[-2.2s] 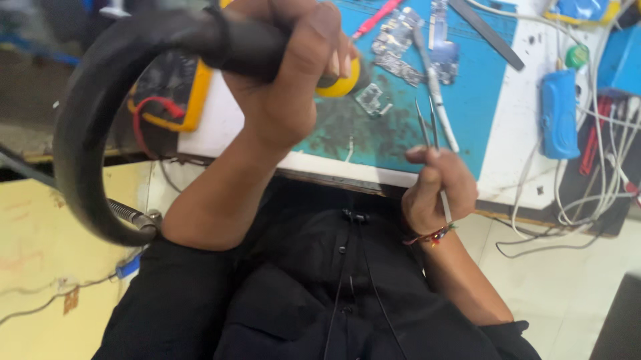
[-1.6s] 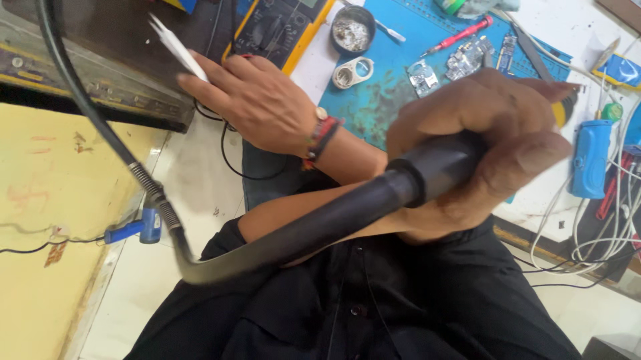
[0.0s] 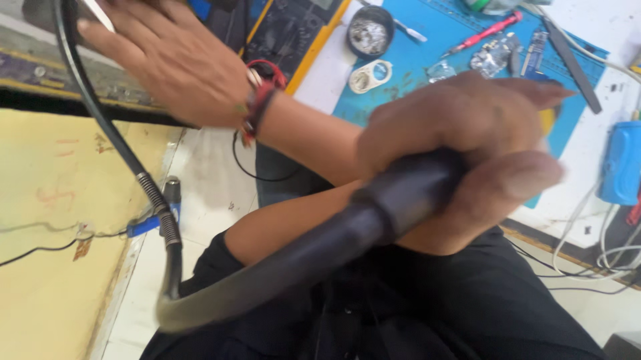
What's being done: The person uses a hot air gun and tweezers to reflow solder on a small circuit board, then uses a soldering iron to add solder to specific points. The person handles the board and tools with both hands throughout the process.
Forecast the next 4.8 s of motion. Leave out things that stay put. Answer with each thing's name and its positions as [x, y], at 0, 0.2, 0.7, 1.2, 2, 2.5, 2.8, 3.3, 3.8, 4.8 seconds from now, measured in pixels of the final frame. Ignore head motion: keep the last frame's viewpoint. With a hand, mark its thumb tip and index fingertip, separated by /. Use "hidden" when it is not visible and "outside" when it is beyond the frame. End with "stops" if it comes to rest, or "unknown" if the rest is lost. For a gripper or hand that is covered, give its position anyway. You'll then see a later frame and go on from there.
black and yellow hot air gun with hose: [456, 170] [457, 183] [521, 31] [527, 12] [524, 19] [522, 19] [521, 22] [527, 28] stops
metal tweezers: [98, 12] [252, 95] [512, 192] [497, 160] [495, 159] stops
left hand: [546, 160]/[501, 157] [502, 200]/[474, 190] [583, 14]/[604, 16] [591, 5]/[575, 23] [587, 11]/[571, 29] [584, 11]/[572, 28] [582, 13]/[582, 22] [590, 21]/[568, 36] [593, 20]/[564, 39] [592, 29]/[562, 46]
right hand: [132, 68]/[81, 16] [280, 160]/[260, 124] [503, 191]/[514, 171] [483, 155]/[498, 141] [478, 153]/[493, 141] [475, 151]/[491, 140] [475, 153]/[490, 141] stops

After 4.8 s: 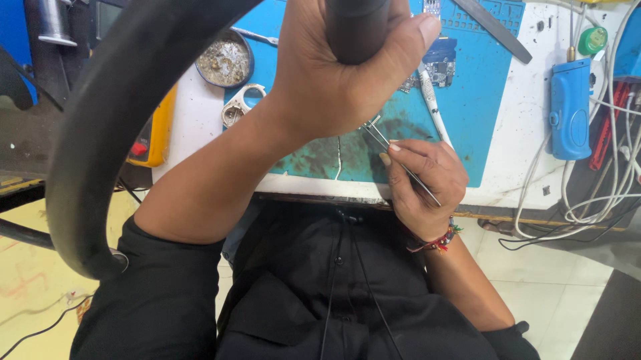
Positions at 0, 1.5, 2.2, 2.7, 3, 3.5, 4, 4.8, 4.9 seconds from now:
left hand: [427, 29]/[401, 56] [429, 27]/[400, 53] [429, 27]/[401, 49] [429, 27]/[401, 49] [428, 28]/[401, 49] [428, 26]/[401, 47] [426, 27]/[400, 40] [420, 25]/[390, 48] [419, 26]/[391, 48]

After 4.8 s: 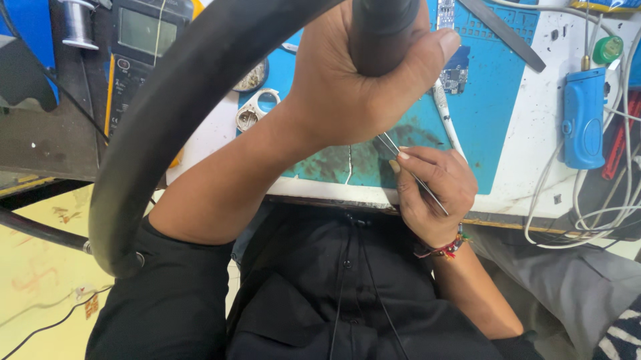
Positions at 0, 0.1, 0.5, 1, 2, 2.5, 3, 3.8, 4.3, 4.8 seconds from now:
black and yellow hot air gun with hose: [379, 58] [378, 59] [378, 58] [377, 60] [378, 59] [377, 53] [379, 51] [378, 49] [375, 56] [185, 337]
metal tweezers: [412, 173] [412, 173] [412, 172] [411, 172] [410, 174] [408, 172] [408, 171] [406, 172] [425, 167] [445, 163]
left hand: [445, 47]/[414, 69] [444, 48]/[415, 69] [445, 46]/[414, 72] [443, 46]/[411, 74] [445, 42]/[413, 67] [442, 40]/[410, 66] [443, 39]/[411, 65] [446, 35]/[412, 64] [443, 34]/[416, 54] [167, 215]/[234, 167]
right hand: [396, 162]/[402, 156] [395, 162]/[402, 156] [396, 161]/[402, 157] [395, 163]/[401, 158] [396, 163]/[401, 161] [395, 163]/[401, 161] [395, 162]/[400, 159] [394, 163]/[397, 160] [413, 159]/[424, 155] [436, 158]/[446, 149]

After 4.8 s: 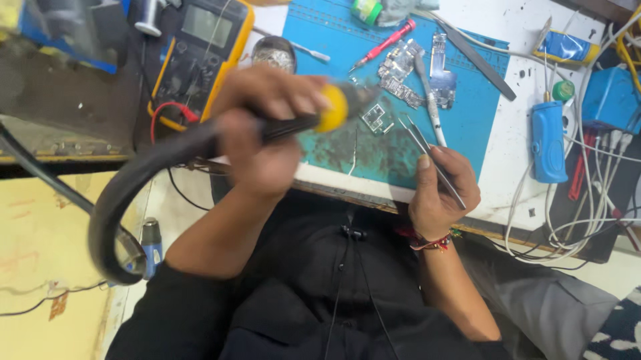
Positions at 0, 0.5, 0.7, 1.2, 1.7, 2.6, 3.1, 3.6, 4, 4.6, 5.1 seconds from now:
black and yellow hot air gun with hose: [275, 127] [70, 64] [76, 65] [94, 57] stops
metal tweezers: [434, 163] [429, 162] [429, 163] [424, 157] [422, 154] [389, 164] [366, 154] stops
round flux tin: [273, 56] [273, 56] [273, 56] [273, 56] [273, 56] [327, 127] stops
left hand: [230, 121]/[276, 107] [29, 54]/[105, 63] [34, 86]/[102, 91] [255, 120]/[245, 115] [294, 108]/[265, 76] [342, 151]/[315, 81] [344, 151]/[311, 79] stops
right hand: [426, 158]/[435, 151] [421, 157]/[428, 151] [419, 157]/[428, 150] [414, 154]/[423, 143] [413, 154]/[419, 140] [380, 165]/[387, 151] [354, 154]/[362, 142] [351, 154]/[359, 141] [351, 153]/[359, 139] [349, 150]/[357, 135] [355, 151]/[363, 138]

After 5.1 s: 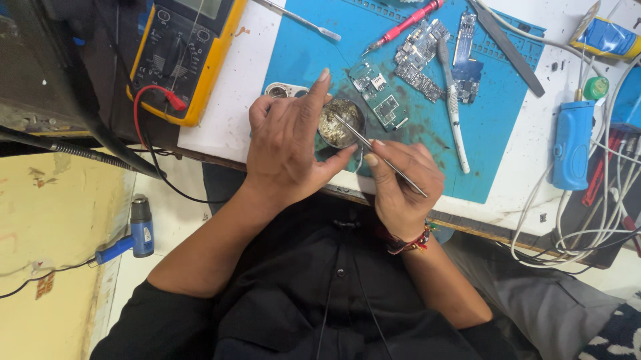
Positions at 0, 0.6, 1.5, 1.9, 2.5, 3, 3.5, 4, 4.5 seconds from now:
metal tweezers: [381, 156] [438, 153] [434, 153] [437, 153] [407, 156] [394, 153] [400, 154] [443, 154] [436, 152]
round flux tin: [340, 123] [278, 50] [282, 57] [282, 57] [341, 115] [341, 117] [341, 117] [290, 56] [290, 55]
left hand: [352, 150]/[321, 72] [347, 107]/[321, 43] [369, 128]/[363, 105] [321, 93]/[264, 27] [356, 140]/[326, 90] [356, 145]/[329, 93] [355, 143]/[326, 92] [338, 105]/[318, 55] [368, 131]/[362, 107]
right hand: [367, 156]/[377, 142] [425, 148]/[434, 137] [420, 148]/[429, 138] [425, 151]/[435, 139] [396, 158]/[407, 146] [378, 149]/[388, 141] [385, 152]/[395, 143] [432, 154]/[441, 145] [423, 149]/[433, 140]

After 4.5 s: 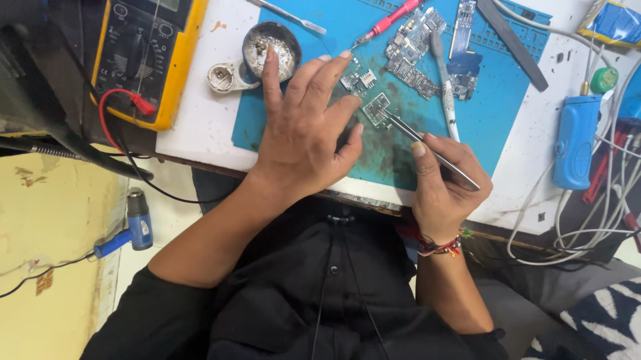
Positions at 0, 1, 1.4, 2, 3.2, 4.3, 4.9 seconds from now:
metal tweezers: [432, 150] [430, 152] [433, 152] [438, 153] [451, 152] [453, 149] [462, 145]
left hand: [359, 129]/[353, 104] [360, 129]/[351, 108] [361, 129]/[350, 110] [361, 128]/[351, 109] [348, 107]/[348, 84] [338, 108]/[343, 82] [120, 121]/[56, 101]
right hand: [418, 147]/[429, 137] [417, 148]/[427, 138] [419, 149]/[430, 139] [423, 148]/[432, 140] [445, 146]/[456, 140] [448, 147]/[458, 139] [459, 147]/[471, 132]

